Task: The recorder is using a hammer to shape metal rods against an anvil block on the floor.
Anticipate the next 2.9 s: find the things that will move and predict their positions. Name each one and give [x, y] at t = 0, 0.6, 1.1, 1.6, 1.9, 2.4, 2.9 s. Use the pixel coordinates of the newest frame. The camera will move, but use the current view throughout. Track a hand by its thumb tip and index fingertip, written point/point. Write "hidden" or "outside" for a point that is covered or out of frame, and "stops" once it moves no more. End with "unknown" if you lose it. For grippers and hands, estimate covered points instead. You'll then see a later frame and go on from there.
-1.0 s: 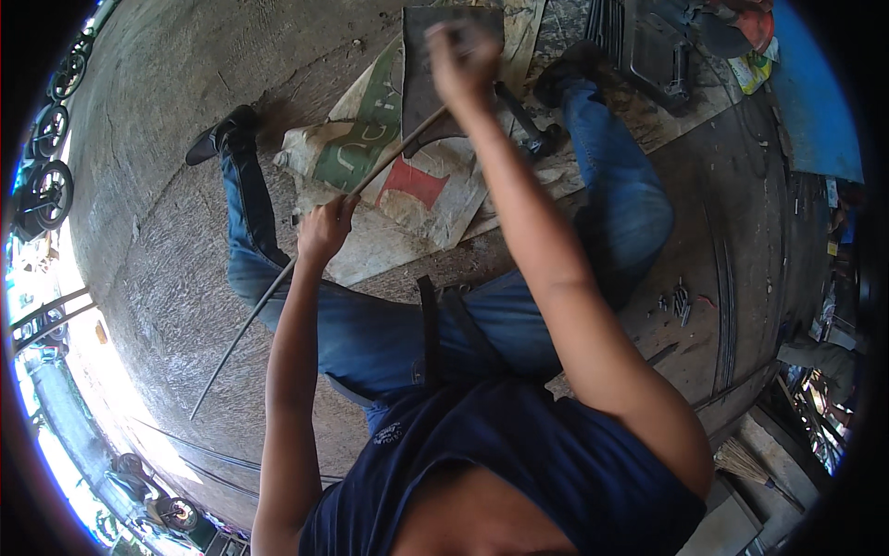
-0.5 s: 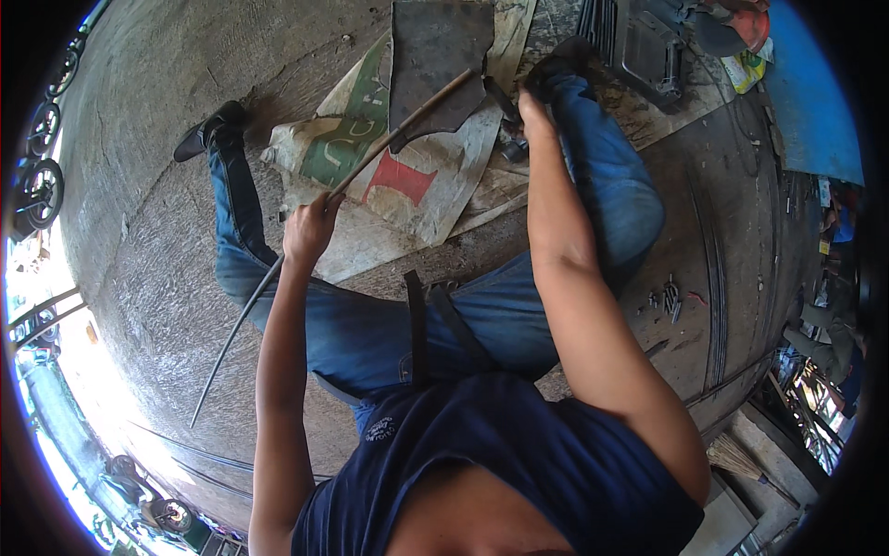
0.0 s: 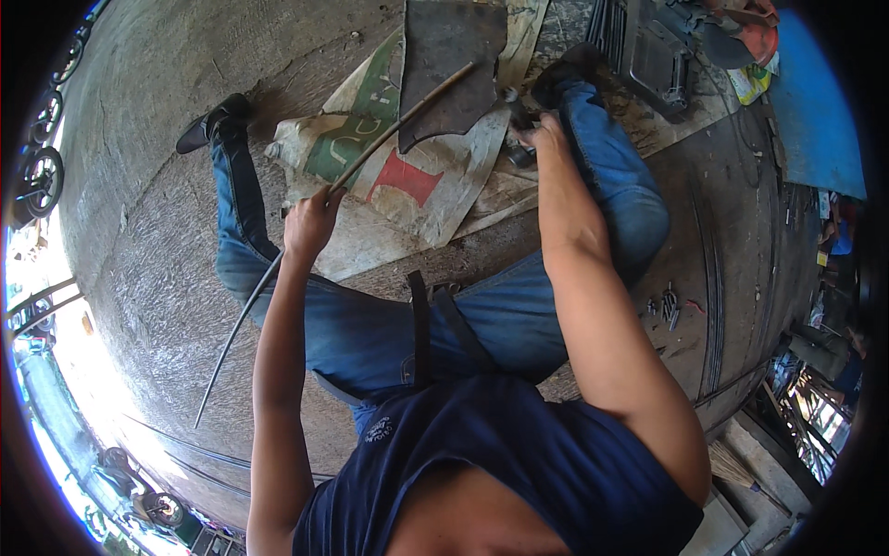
long metal rod: [321, 204] [326, 194] [333, 190] [325, 196] [330, 201] stops
steel ball-peen hammer: [520, 133] [525, 147] [523, 148] [485, 97] [417, 105] [447, 87] [437, 91]
left hand: [340, 191]/[330, 194] [370, 159]/[354, 128] [381, 148]/[372, 135] [371, 153]/[369, 149] [376, 162]/[372, 161] [374, 165]/[368, 159] [373, 164]/[366, 154]
right hand: [529, 110]/[521, 115] [522, 124]/[520, 126] [516, 130]/[514, 133] [549, 80]/[544, 85] [500, 75]/[506, 108] [486, 69]/[501, 93] [477, 71]/[489, 100]

